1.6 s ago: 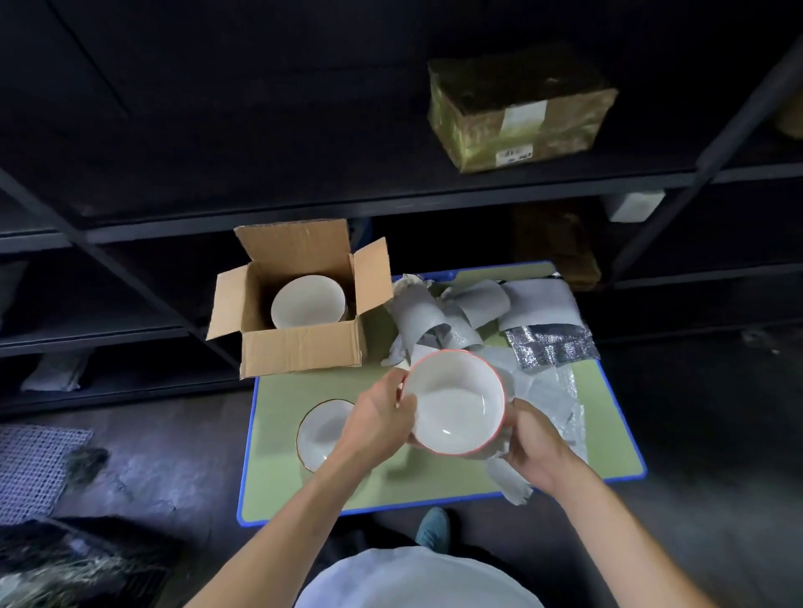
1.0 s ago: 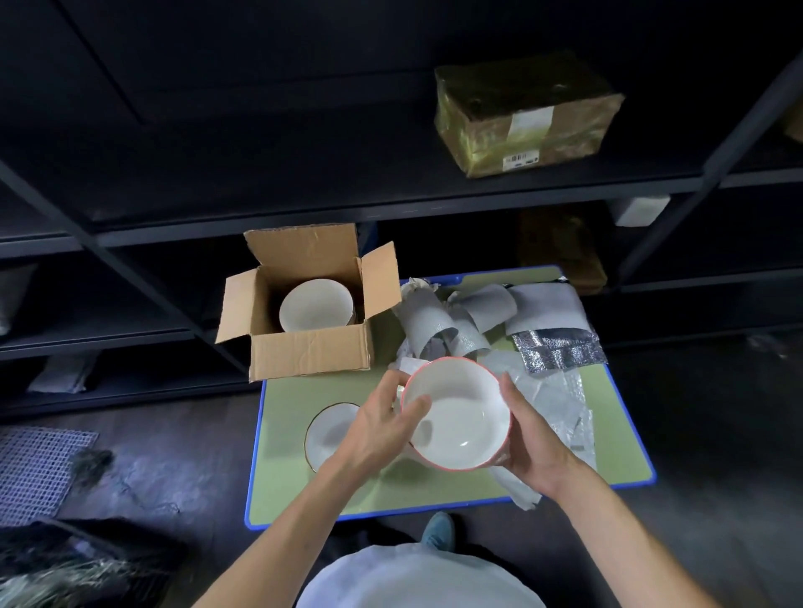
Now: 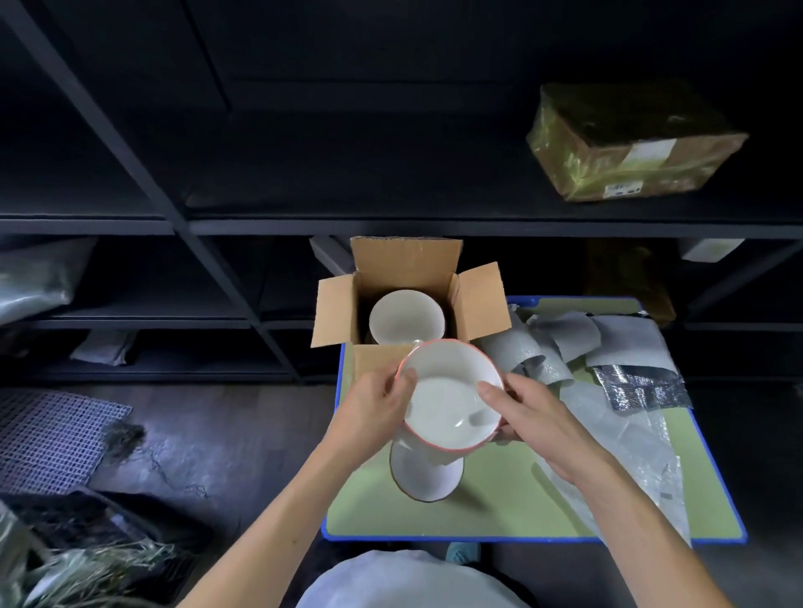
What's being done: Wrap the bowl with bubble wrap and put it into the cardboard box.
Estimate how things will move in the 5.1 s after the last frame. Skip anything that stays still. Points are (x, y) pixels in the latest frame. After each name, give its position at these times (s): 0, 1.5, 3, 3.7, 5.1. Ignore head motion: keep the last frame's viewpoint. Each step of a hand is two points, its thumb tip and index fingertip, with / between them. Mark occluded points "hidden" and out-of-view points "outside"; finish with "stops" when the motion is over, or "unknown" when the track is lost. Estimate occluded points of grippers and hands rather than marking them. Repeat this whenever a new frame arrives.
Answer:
white bowl with red rim: (449, 395) (406, 312) stops
bubble wrap sheet: (615, 432) (615, 432) (615, 432) (615, 432) (576, 471)
left hand: (408, 367)/(418, 387) (370, 310)/(371, 304) (377, 323)/(377, 292) (377, 313)/(381, 289) (589, 443)/(578, 419)
right hand: (481, 385)/(470, 385) (441, 317)/(443, 298) (444, 323)/(440, 283) (443, 329)/(441, 292) (637, 478)/(640, 449)

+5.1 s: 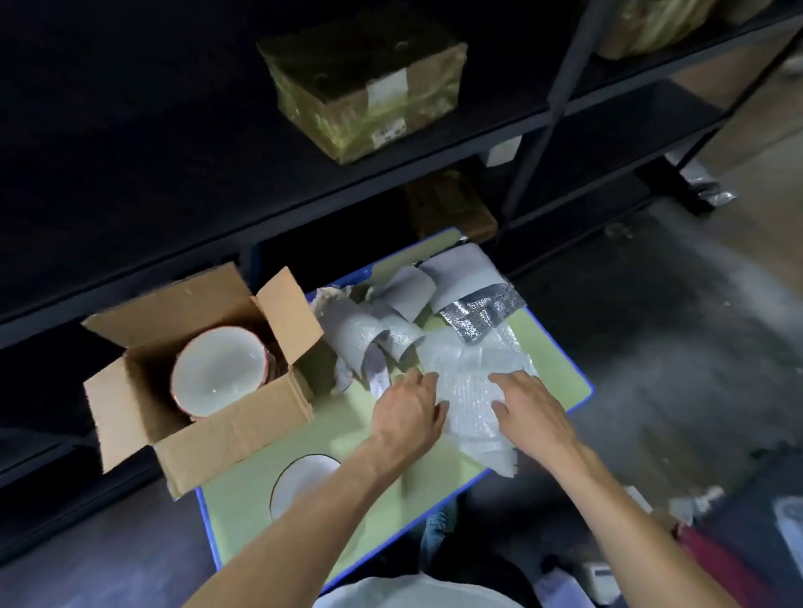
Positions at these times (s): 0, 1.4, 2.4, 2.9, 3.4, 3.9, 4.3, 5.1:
white bowl with brown rim: (305, 488) (305, 488) (361, 457) (388, 434) (409, 431) (379, 433) (330, 425) (196, 432)
bubble wrap sheet: (469, 401) (422, 386) (406, 434) (393, 430) (404, 429) (377, 437) (329, 430) (192, 446)
left hand: (445, 397)/(432, 376) (370, 416)/(372, 413) (318, 458)/(324, 448) (346, 458)/(353, 426) (385, 432)/(369, 432) (333, 428)/(337, 433) (276, 427)/(280, 442) (129, 438)/(153, 432)
right hand: (496, 401)/(492, 372) (446, 372)/(451, 362) (415, 425)/(409, 435) (416, 421)/(400, 422) (441, 414)/(415, 417) (406, 414)/(385, 412) (359, 395)/(337, 406) (234, 404)/(238, 434)

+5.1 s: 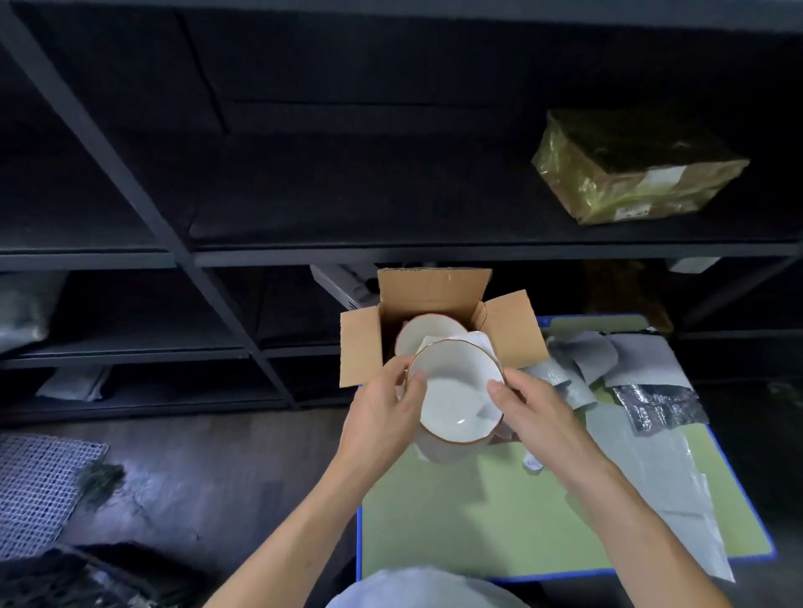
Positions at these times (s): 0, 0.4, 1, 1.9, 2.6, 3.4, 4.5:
white bowl with brown rim: (457, 391) (448, 332) (436, 340) (435, 351) stops
bubble wrap sheet: (454, 400) (448, 343) (439, 342) (447, 317) (448, 316) hidden (455, 319)
left hand: (416, 371)/(428, 375) (412, 314)/(425, 315) (405, 316)/(409, 322) (397, 337)/(405, 319) (400, 335)/(409, 311) (398, 345)/(409, 319) (471, 433)/(476, 419)
right hand: (490, 383)/(497, 409) (482, 327)/(464, 322) (466, 339)/(456, 313) (470, 353)/(461, 328) (464, 348)/(454, 314) (467, 359)/(460, 323) (520, 437)/(510, 400)

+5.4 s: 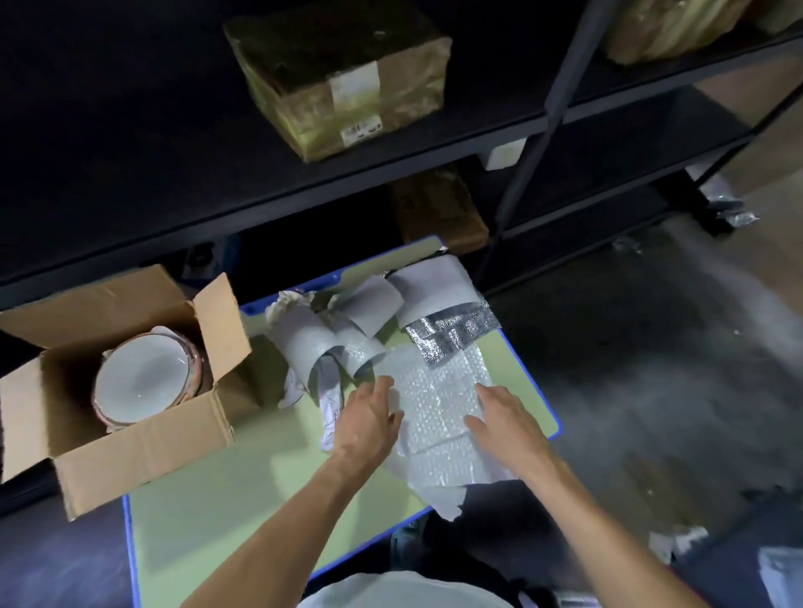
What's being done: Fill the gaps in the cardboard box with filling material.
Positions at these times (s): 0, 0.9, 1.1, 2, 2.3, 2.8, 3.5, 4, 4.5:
bubble wrap sheet: (435, 400) (390, 392) (376, 384) (205, 303) (182, 317) (179, 325) (186, 347) (181, 333) (177, 331)
left hand: (400, 409)/(390, 381) (322, 406)/(339, 389) (301, 401)/(308, 388) (127, 371)/(157, 356) (122, 360)/(146, 332) (182, 367)/(195, 357) (117, 322)/(137, 318) (124, 326)/(140, 328) (109, 332)/(121, 330)
right hand: (467, 415)/(477, 390) (418, 386)/(430, 376) (401, 385)/(417, 376) (196, 279)/(152, 272) (205, 282)/(160, 298) (163, 297)/(156, 311) (188, 347)/(184, 344) (194, 348)/(188, 345) (187, 337)/(185, 331)

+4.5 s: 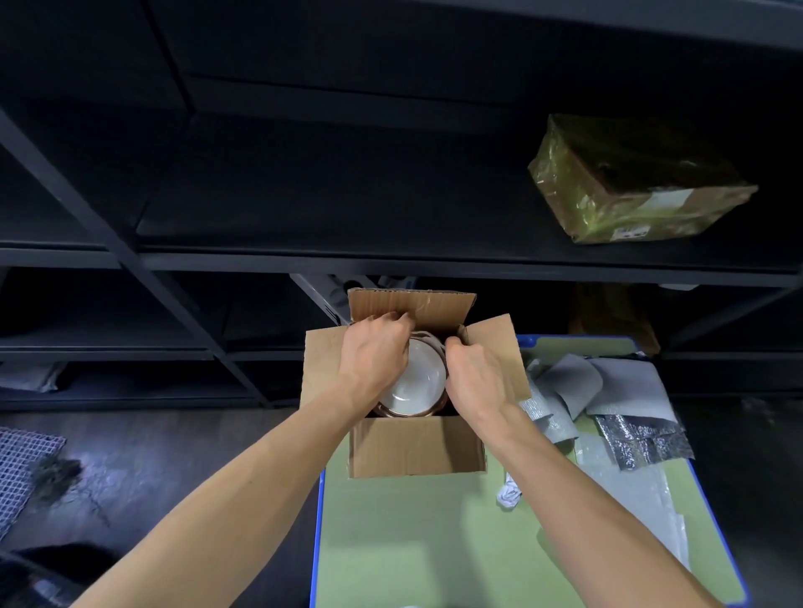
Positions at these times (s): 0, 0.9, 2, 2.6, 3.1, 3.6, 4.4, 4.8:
bubble wrap sheet: (433, 345) (450, 359) (431, 340) stops
bubble wrap sheet: (632, 504) (632, 504) (632, 504) (644, 531) (665, 544) (608, 486) (524, 373) (485, 369)
left hand: (405, 329)/(406, 329) (424, 334)/(427, 325) (615, 516)/(600, 490) (611, 522)/(603, 472) (615, 503)/(596, 467) (554, 443)/(559, 443) (468, 383)/(460, 388) (446, 389)/(448, 398)
right hand: (459, 358)/(454, 351) (471, 354)/(471, 351) (671, 530)/(668, 506) (700, 551)/(699, 504) (706, 509)/(718, 520) (645, 480)/(640, 458) (583, 374)/(559, 364) (532, 359)/(519, 361)

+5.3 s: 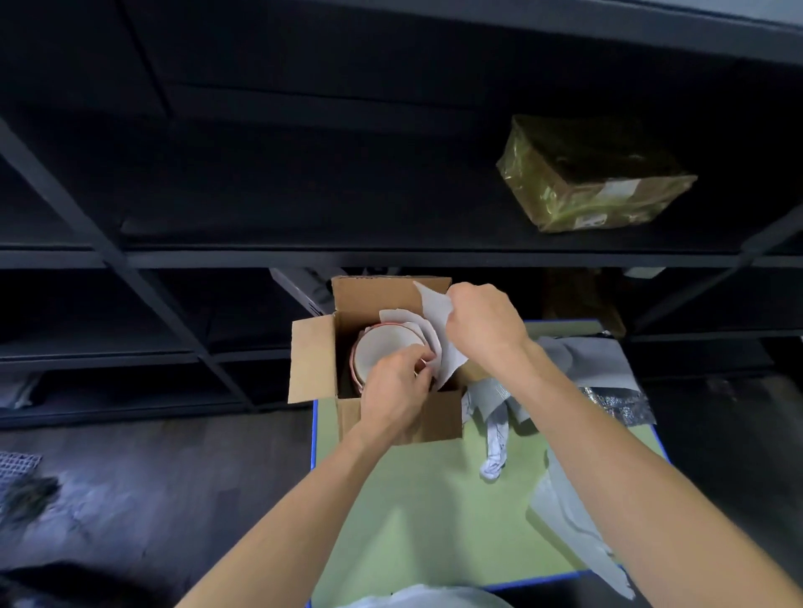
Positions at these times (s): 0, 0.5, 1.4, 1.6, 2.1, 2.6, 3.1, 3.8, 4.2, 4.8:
bubble wrap sheet: (440, 332) (438, 334) (439, 342) (438, 344) (440, 353) (435, 360) (430, 361) (431, 361) (433, 360) (438, 354)
left hand: (428, 366)/(432, 363) (432, 367)/(431, 361) (423, 380)/(420, 385) (432, 378)/(428, 378) (416, 378)/(414, 378) (407, 376)/(415, 380) (424, 374)/(411, 385) (421, 375)/(411, 387) (406, 376)/(412, 379) (404, 381)/(407, 387)
right hand: (467, 313)/(466, 316) (446, 342)/(447, 339) (460, 341)/(448, 338) (454, 355)/(444, 358) (460, 353)/(441, 348) (458, 361)/(440, 358) (427, 341)/(434, 335) (448, 350)/(443, 345) (447, 350)/(442, 351) (458, 349)/(443, 321)

